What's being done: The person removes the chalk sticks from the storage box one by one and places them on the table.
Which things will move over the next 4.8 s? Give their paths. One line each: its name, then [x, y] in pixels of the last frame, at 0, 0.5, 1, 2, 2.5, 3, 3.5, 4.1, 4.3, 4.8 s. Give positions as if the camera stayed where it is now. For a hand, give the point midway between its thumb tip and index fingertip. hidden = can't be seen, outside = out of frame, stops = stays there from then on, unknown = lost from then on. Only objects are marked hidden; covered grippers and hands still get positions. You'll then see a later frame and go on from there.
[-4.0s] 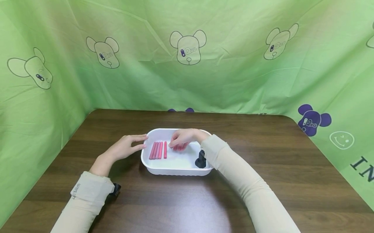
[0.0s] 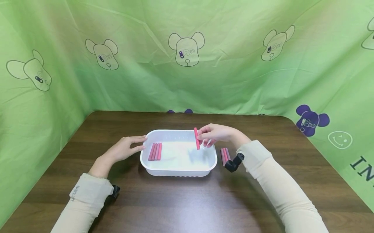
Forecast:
red-pink chalk stick: [197, 138] [209, 138] [219, 142] [233, 151] [233, 154] stops
right hand: [208, 140] [221, 141] [231, 143] [244, 152] [244, 156] [243, 158] [243, 157] [231, 145] [224, 142] [208, 138]

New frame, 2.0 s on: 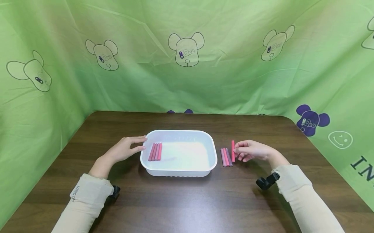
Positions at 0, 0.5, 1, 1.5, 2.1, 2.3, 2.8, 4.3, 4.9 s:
right hand: [244, 152] [244, 156] [243, 158] [244, 158] [231, 145] [224, 142] [208, 139] [178, 144] [174, 151]

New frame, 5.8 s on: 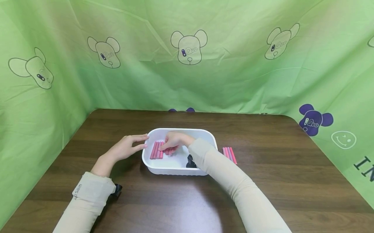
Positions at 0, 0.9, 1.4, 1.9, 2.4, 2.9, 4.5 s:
bright pink chalk stick: [162, 150] [166, 147] [170, 143] [176, 138] [184, 137] [191, 136] [229, 143]
right hand: [172, 151] [177, 149] [181, 145] [186, 141] [194, 139] [202, 139] [239, 145]

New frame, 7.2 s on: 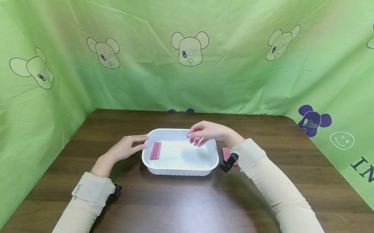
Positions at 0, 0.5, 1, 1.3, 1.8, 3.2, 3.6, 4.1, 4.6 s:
mauve pink chalk stick: [158, 151] [158, 151] [158, 151] [158, 151] [158, 151] [161, 148] [165, 144] [172, 141] [179, 138]
right hand: [198, 138] [185, 140] [177, 143] [174, 146] [171, 150] [172, 149] [176, 145] [183, 141] [189, 139]

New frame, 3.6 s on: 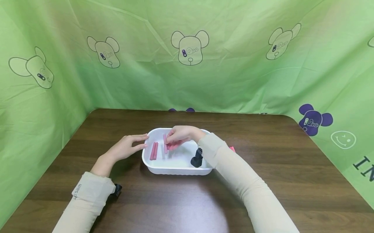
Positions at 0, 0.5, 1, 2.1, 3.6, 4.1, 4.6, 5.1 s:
mauve pink chalk stick: [165, 143] [172, 140] [179, 137] [196, 139] [233, 144] [240, 151] [240, 155] [240, 155]
right hand: [176, 145] [183, 141] [189, 138] [206, 140] [242, 145] [249, 151] [249, 155] [248, 150]

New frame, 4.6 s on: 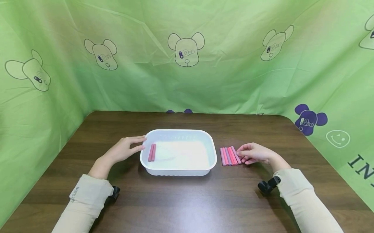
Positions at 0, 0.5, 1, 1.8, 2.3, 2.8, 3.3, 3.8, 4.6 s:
right hand: [246, 154] [245, 149] [225, 138] [192, 133] [179, 137] [173, 143] [170, 148] [168, 152] [165, 153]

